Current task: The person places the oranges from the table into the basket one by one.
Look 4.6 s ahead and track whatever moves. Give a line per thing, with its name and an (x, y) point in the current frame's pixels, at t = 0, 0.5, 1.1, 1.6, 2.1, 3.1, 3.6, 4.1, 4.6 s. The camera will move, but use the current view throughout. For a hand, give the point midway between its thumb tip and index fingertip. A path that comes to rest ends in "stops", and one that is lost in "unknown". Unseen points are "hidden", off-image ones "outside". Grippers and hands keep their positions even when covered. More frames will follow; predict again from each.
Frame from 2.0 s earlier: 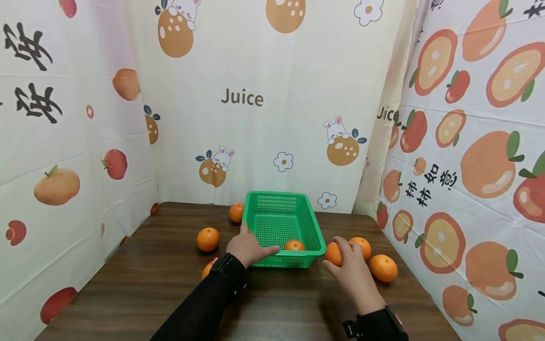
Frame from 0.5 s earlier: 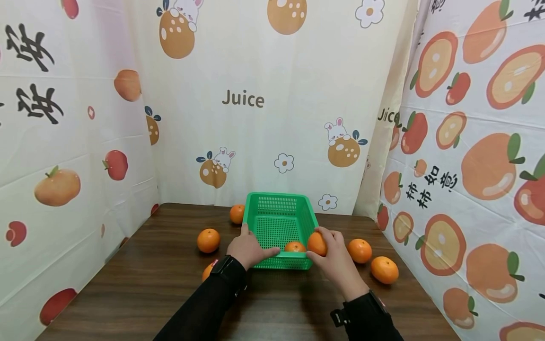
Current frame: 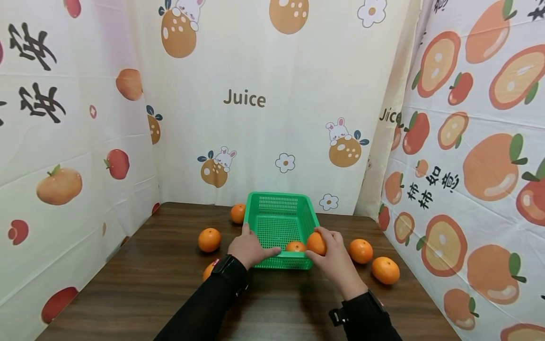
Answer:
orange mandarin: (317, 243) (316, 239) (312, 237) (308, 239) (300, 239) (289, 236) (284, 237) (281, 238) (279, 241)
right hand: (312, 242) (311, 238) (306, 237) (302, 237) (294, 237) (283, 234) (279, 234) (276, 236) (275, 241)

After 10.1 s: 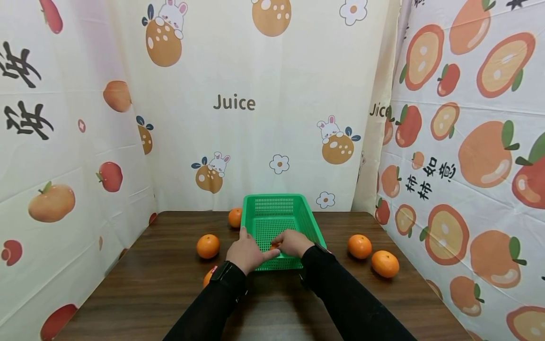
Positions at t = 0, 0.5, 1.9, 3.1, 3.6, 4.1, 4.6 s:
right hand: (273, 248) (273, 248) (277, 243) (293, 239) (301, 236) (312, 235) (320, 237)

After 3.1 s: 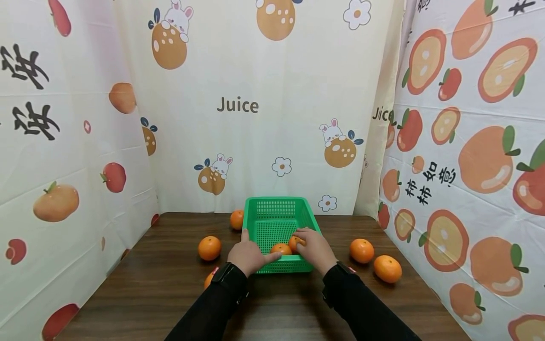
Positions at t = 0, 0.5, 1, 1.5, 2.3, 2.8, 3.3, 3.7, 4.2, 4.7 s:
left hand: (268, 262) (268, 262) (267, 258) (267, 260) (268, 263) (268, 261) (267, 254) stops
right hand: (295, 242) (303, 239) (314, 238) (322, 240) (342, 239) (352, 239) (361, 240) (369, 243) (371, 248) (378, 261)

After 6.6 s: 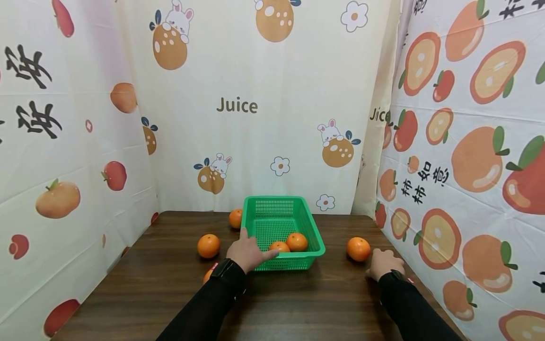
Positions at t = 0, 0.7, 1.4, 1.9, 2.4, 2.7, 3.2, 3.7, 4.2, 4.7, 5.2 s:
orange mandarin: hidden hidden hidden hidden hidden hidden (368, 280) (361, 268) (354, 256) (347, 246) (339, 243)
right hand: (373, 269) (369, 275) (365, 281) (365, 280) (365, 281) (364, 282) (358, 275) (348, 260) (343, 246) (338, 241) (331, 243)

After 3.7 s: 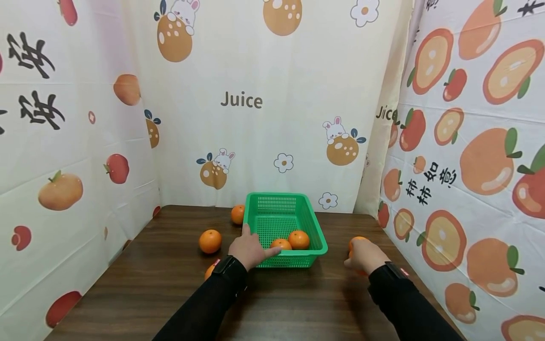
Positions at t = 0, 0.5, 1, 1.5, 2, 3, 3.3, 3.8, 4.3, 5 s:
orange mandarin: (364, 268) (358, 256) (351, 246) (342, 243) (340, 242) hidden hidden (312, 227) (304, 225) (304, 221)
right hand: (351, 260) (347, 246) (341, 241) (334, 242) (333, 244) (323, 239) (319, 237) (304, 227) (296, 225) (297, 220)

